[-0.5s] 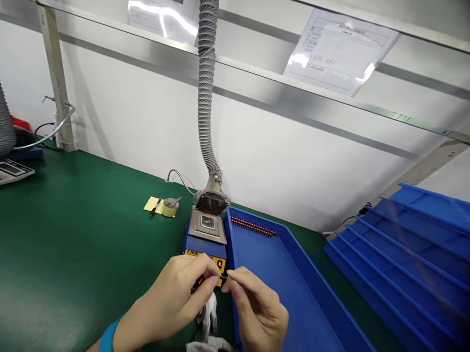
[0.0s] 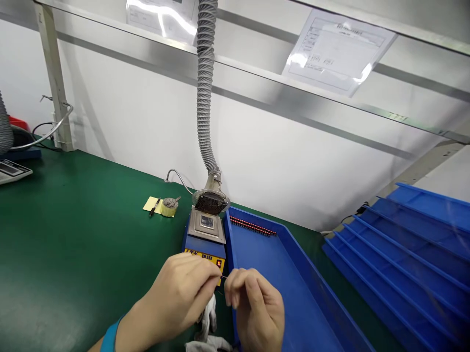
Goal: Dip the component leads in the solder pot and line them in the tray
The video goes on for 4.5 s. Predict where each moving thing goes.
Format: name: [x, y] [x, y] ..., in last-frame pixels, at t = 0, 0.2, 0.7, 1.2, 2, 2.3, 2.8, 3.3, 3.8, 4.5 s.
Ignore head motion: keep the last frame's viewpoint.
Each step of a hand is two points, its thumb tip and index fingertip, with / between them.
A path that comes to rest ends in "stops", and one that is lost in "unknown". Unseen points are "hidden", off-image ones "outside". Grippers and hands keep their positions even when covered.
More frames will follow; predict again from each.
small copper-wound coil components: [197, 281] [197, 280] [199, 283] [199, 283] [200, 282] [200, 282] [199, 282] [211, 263] [201, 265] [196, 266]
left hand: [214, 274]/[218, 286] [212, 271]/[213, 286] [214, 271]/[217, 288] [214, 270]/[216, 285] [218, 275]/[223, 289] [216, 272]/[218, 289] [219, 274]/[215, 293] [220, 271]/[222, 239] [211, 247]/[209, 255] [206, 251]/[205, 254]
right hand: [242, 272]/[229, 298] [223, 279]/[220, 278] [230, 277]/[224, 287] [235, 275]/[226, 290] [225, 278]/[219, 280] [233, 279]/[226, 290] [259, 272]/[253, 286] [218, 263]/[217, 244] [205, 264]/[204, 257] [202, 266]/[203, 261]

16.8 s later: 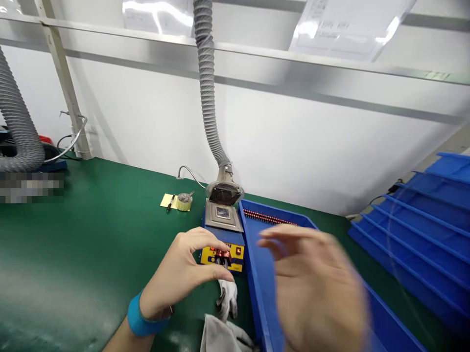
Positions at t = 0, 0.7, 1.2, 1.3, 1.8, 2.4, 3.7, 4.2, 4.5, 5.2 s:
small copper-wound coil components: [221, 256] [206, 236] [209, 236] [213, 234] [218, 256] [216, 256] [198, 251] stops
left hand: [237, 275]/[231, 258] [210, 224]/[217, 226] [188, 212]/[192, 210] [210, 227]/[208, 206] [229, 266]/[227, 223] [226, 266]/[226, 228] [220, 243]/[218, 257] stops
right hand: [291, 242]/[274, 234] [210, 228]/[212, 229] [211, 234]/[212, 233] [217, 232]/[218, 231] [232, 252]/[220, 249] [227, 244]/[220, 250] [221, 247]/[219, 256] [224, 252]/[221, 245] [224, 251]/[217, 242] [231, 258]/[223, 247]

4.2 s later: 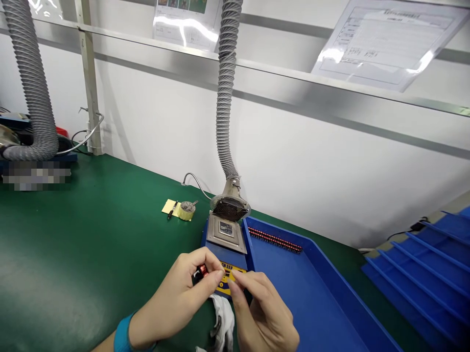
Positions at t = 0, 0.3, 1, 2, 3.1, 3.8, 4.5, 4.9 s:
small copper-wound coil components: [199, 274] [200, 274] [199, 277] [199, 278] [202, 287] hidden hidden hidden
left hand: [224, 266]/[219, 283] [223, 267]/[220, 284] [224, 270]/[219, 288] [225, 271]/[219, 289] [218, 277]/[222, 293] [223, 282]/[229, 297] [223, 286]/[228, 301] [221, 280]/[228, 296]
right hand: [229, 282]/[228, 276] [229, 280]/[224, 272] [236, 291]/[230, 279] [223, 280]/[220, 302] [231, 290]/[224, 285] [234, 287]/[226, 293] [236, 280]/[231, 308] [232, 287]/[225, 286]

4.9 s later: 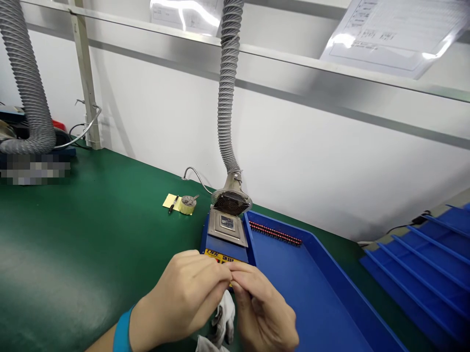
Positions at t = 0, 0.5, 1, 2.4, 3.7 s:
small copper-wound coil components: hidden hidden [206, 282] [208, 285] [204, 271]
left hand: [224, 275]/[231, 290] [225, 273]/[230, 288] [221, 272]/[229, 284] [227, 280]/[225, 297] [210, 250]/[212, 242]
right hand: [234, 281]/[227, 281] [233, 283]/[231, 283] [235, 281]/[237, 278] [264, 279]/[260, 290] [211, 262]/[207, 256]

